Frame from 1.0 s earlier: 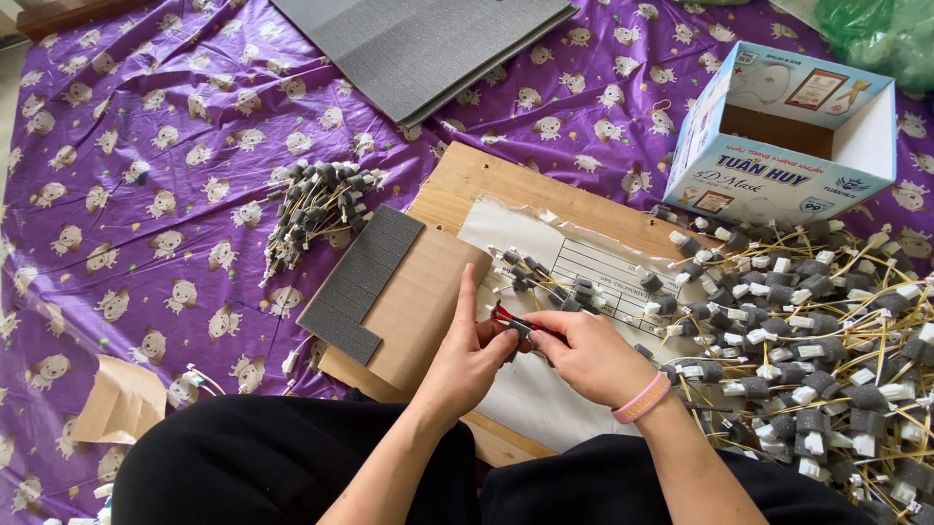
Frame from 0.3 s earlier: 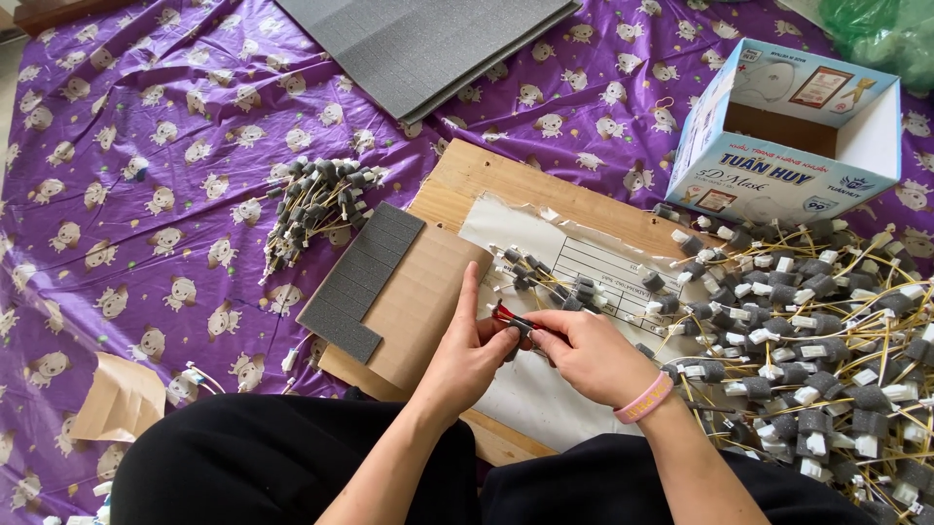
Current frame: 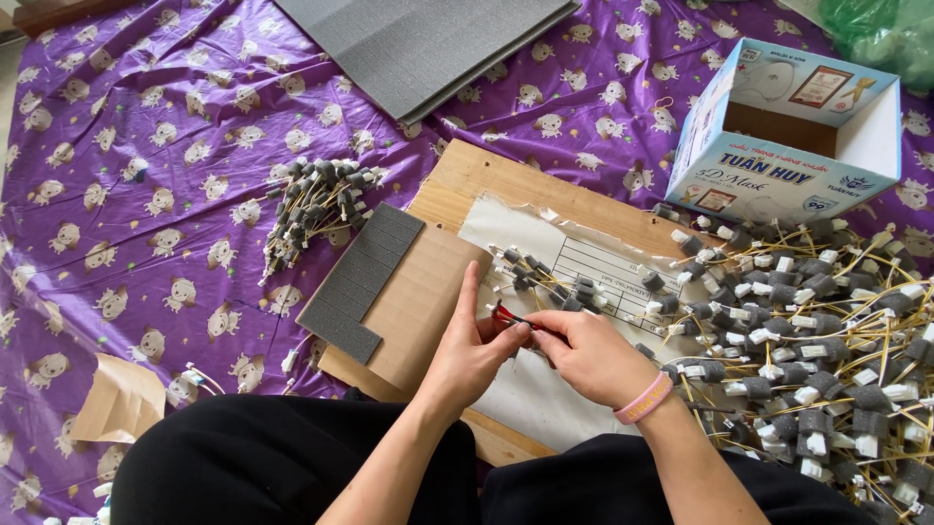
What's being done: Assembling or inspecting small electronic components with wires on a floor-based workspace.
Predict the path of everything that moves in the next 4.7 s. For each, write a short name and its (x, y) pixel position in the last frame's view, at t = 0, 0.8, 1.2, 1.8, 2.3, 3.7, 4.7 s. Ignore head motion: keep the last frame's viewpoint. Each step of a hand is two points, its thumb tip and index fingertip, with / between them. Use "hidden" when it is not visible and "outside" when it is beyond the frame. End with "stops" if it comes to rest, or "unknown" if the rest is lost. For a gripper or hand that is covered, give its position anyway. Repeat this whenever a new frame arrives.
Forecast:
left hand: (524, 329)/(471, 267) (502, 319)/(459, 274) (495, 308)/(527, 328) (491, 300)/(518, 301) (495, 326)/(501, 287) (525, 340)/(531, 299) (534, 350)/(517, 273)
right hand: (535, 333)/(513, 329) (540, 335)/(531, 328) (536, 308)/(531, 301) (525, 317)/(522, 318) (518, 327)/(517, 326) (538, 324)/(537, 341) (538, 331)/(547, 344)

